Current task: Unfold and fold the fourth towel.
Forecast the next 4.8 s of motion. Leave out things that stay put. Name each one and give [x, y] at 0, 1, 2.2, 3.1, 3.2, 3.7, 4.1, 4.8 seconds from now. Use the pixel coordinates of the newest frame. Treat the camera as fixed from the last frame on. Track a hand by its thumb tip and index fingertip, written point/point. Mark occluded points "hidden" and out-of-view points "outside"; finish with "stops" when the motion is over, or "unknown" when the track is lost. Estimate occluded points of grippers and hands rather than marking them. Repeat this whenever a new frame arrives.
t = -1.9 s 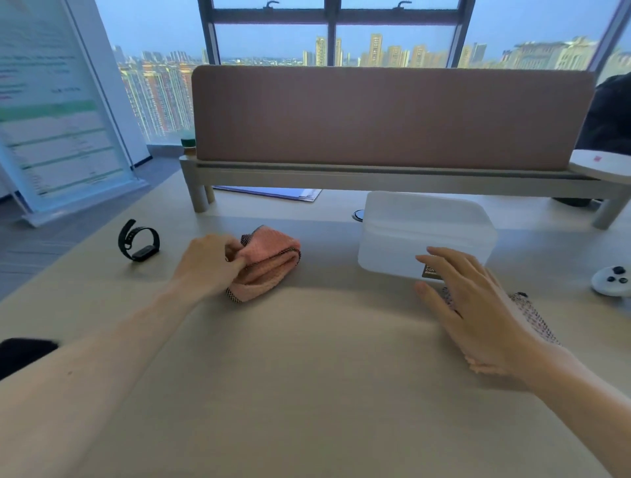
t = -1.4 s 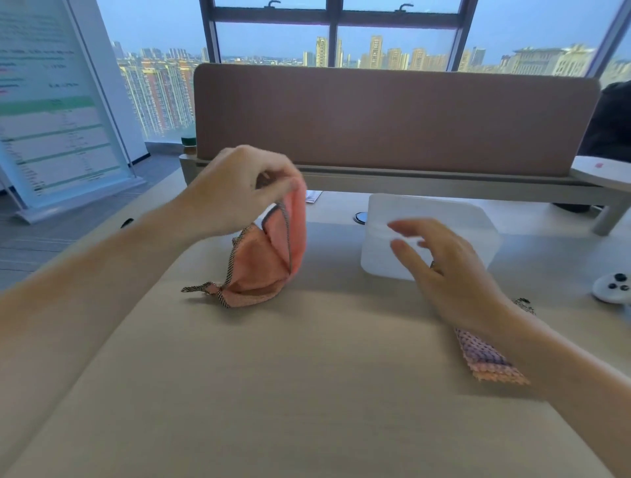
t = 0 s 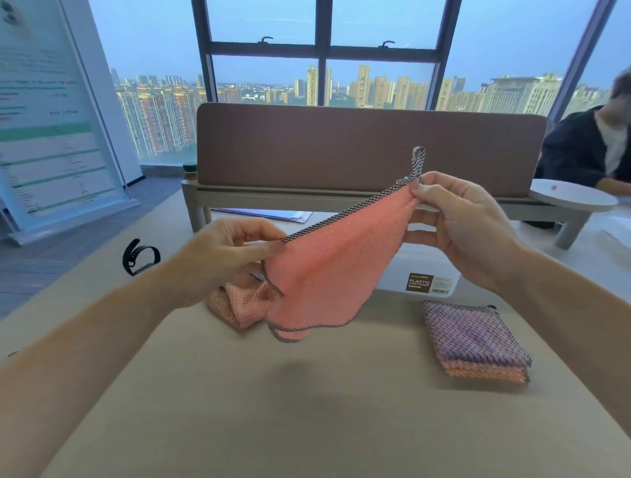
pink towel with checkered trim: [330, 266] [324, 367] [329, 372] [332, 350] [333, 350] [335, 347] [332, 344] [365, 351]
left hand: [289, 249]/[289, 252] [271, 286]/[276, 279] [264, 420]/[262, 420] [288, 314]/[284, 313] [286, 313]/[283, 312] [290, 310]/[285, 306] [302, 315]/[286, 313] [380, 324]/[387, 325]
right hand: [407, 188]/[406, 199] [373, 300]/[378, 266] [406, 420]/[396, 424] [389, 323]/[384, 321] [390, 322]/[386, 321] [390, 317]/[386, 307] [303, 353]/[312, 311] [380, 343]/[397, 322]

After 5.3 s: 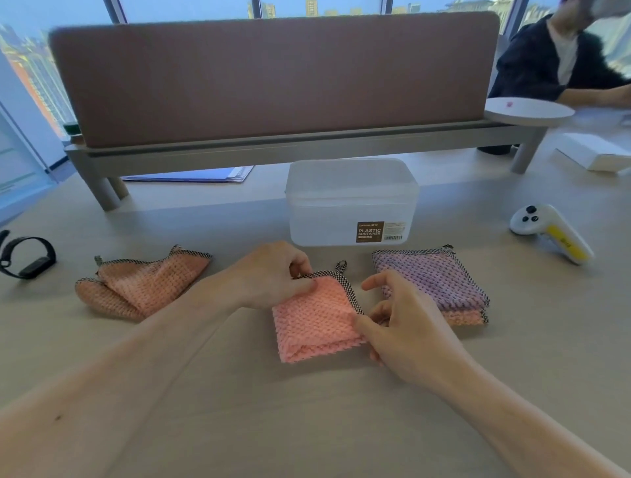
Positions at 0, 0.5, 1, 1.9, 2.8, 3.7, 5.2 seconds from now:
pink towel with checkered trim: [315, 318] [312, 317] [303, 317] [308, 323] [309, 322] [307, 314] [303, 307]
left hand: [318, 282]/[308, 283] [315, 346]/[293, 310] [304, 332]/[295, 309] [277, 349]/[295, 323] [274, 335]/[297, 309] [260, 366]/[286, 339] [307, 273]/[295, 271]
right hand: [351, 313]/[362, 285] [339, 297]/[343, 274] [320, 314]/[304, 277] [330, 315]/[305, 270] [329, 318]/[307, 271] [325, 320]/[310, 272] [309, 326]/[320, 264]

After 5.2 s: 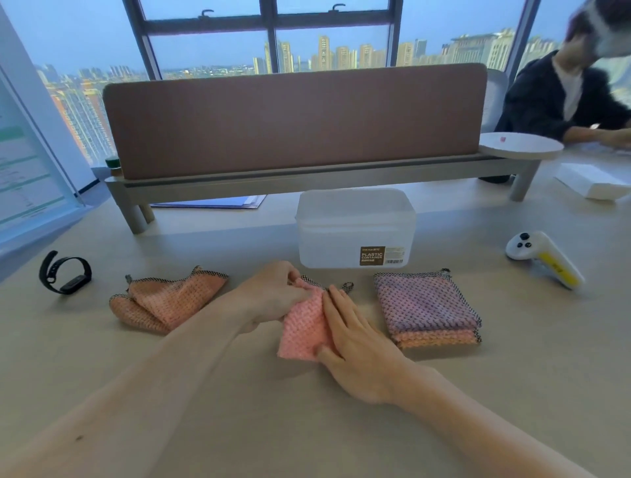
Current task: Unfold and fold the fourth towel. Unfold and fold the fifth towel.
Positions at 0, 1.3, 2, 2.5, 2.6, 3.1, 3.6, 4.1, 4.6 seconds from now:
pink towel with checkered trim: [309, 322] [429, 292] [409, 305] stops
orange towel with checkered trim: [168, 300] [168, 300] [168, 300] [261, 336] [278, 352] [280, 341] [141, 304] [99, 369] [164, 289]
left hand: [313, 292]/[303, 290] [405, 269]/[378, 252] [281, 273]/[280, 251] [230, 303]/[234, 309] [219, 293]/[220, 279] [254, 281]/[256, 287] [170, 195]/[173, 207] [113, 165]/[140, 163] [96, 150]/[123, 136]
right hand: [315, 341]/[325, 284] [442, 274]/[455, 232] [437, 280]/[432, 245] [271, 300]/[278, 267] [267, 323]/[281, 285] [256, 292]/[257, 300] [239, 212]/[243, 233] [174, 259]/[172, 269] [253, 297]/[260, 278]

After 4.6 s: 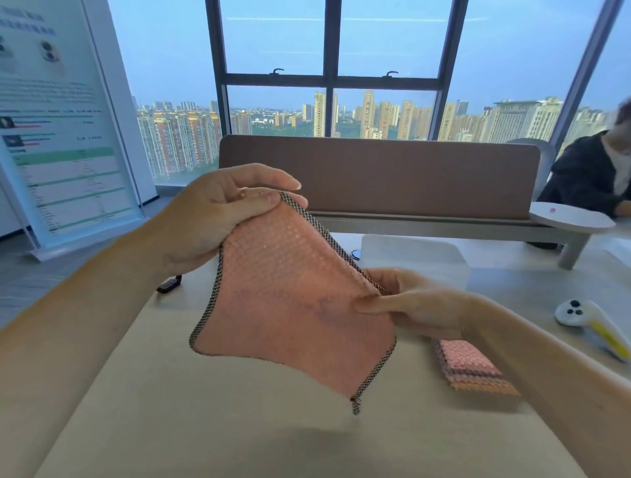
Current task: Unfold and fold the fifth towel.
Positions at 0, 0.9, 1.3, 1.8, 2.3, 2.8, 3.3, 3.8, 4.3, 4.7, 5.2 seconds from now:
orange towel with checkered trim: [294, 299] [292, 320] [315, 306] [330, 363] [324, 389] [328, 382] [330, 397] [325, 386] [324, 382] [325, 382] [315, 383]
left hand: [278, 198]/[298, 192] [310, 256]/[295, 253] [249, 261]/[236, 268] [269, 287]/[258, 291] [306, 343]/[291, 309] [263, 443]/[265, 434] [266, 445]/[266, 448] [272, 358]/[270, 360] [270, 352]/[268, 354] [315, 364]/[312, 335] [282, 368]/[271, 344]
right hand: [352, 316]/[346, 303] [365, 295]/[366, 299] [396, 255]/[393, 253] [378, 279]/[378, 279] [331, 354]/[337, 317] [398, 471]/[393, 442] [427, 466]/[399, 460] [368, 348]/[368, 351] [368, 349]/[372, 348] [324, 361]/[324, 332] [333, 378]/[360, 323]

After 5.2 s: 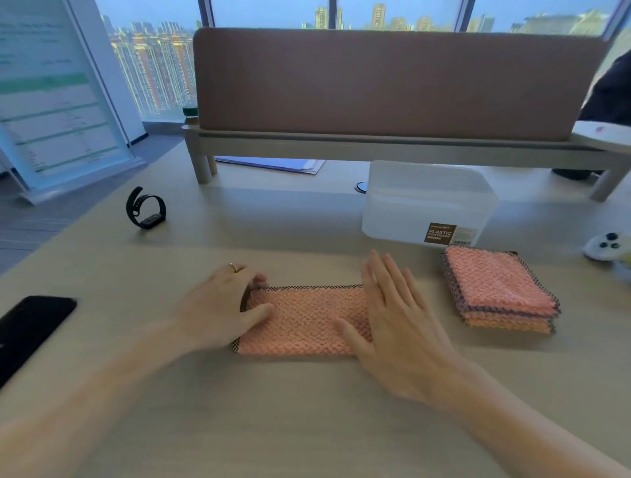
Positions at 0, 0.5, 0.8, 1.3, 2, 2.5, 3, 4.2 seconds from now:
orange towel with checkered trim: [315, 320] [338, 309] [371, 323] [374, 322] [352, 321] [380, 287] [505, 252] [495, 288]
left hand: [278, 305]/[266, 280] [321, 256]/[318, 252] [405, 273]/[392, 290] [380, 285]/[379, 270] [337, 290]/[311, 277] [388, 257]/[392, 258] [492, 218]/[467, 213] [499, 276]/[494, 245]
right hand: [335, 316]/[366, 257] [317, 312]/[328, 268] [398, 290]/[398, 282] [400, 321]/[413, 288] [361, 313]/[364, 271] [383, 288]/[413, 234] [523, 246]/[549, 209] [527, 266]/[496, 246]

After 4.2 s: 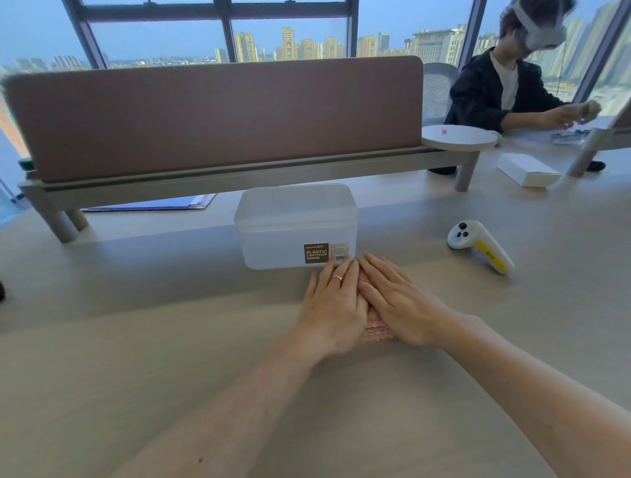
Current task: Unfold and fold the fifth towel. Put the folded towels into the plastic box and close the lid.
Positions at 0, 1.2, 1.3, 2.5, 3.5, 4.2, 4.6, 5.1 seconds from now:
pink towel with checkered trim: [349, 312] [349, 312] [349, 312] [349, 312] [331, 250] [189, 328] hidden hidden
orange towel with checkered trim: [372, 315] [372, 315] [372, 315] [361, 284] [327, 203] [186, 287] [179, 307] [181, 311]
stack of folded purple and orange towels: [376, 334] [376, 334] [376, 334] [372, 331] [331, 269] [190, 337] [181, 347] [182, 347]
translucent plastic box with hinged lid: [297, 226] [187, 308] [184, 311] [214, 330] stops
left hand: [363, 288]/[359, 257] [80, 231]/[108, 242] [84, 187]/[115, 204] [337, 286]/[322, 284] [316, 208]/[321, 206] [141, 261]/[120, 226] [160, 305]/[131, 272] [133, 274]/[139, 293]
right hand: [371, 278]/[361, 258] [265, 199]/[246, 215] [257, 163]/[231, 174] [362, 275]/[368, 247] [362, 195]/[348, 212] [202, 291]/[222, 251] [187, 312]/[236, 243] [187, 296]/[245, 246]

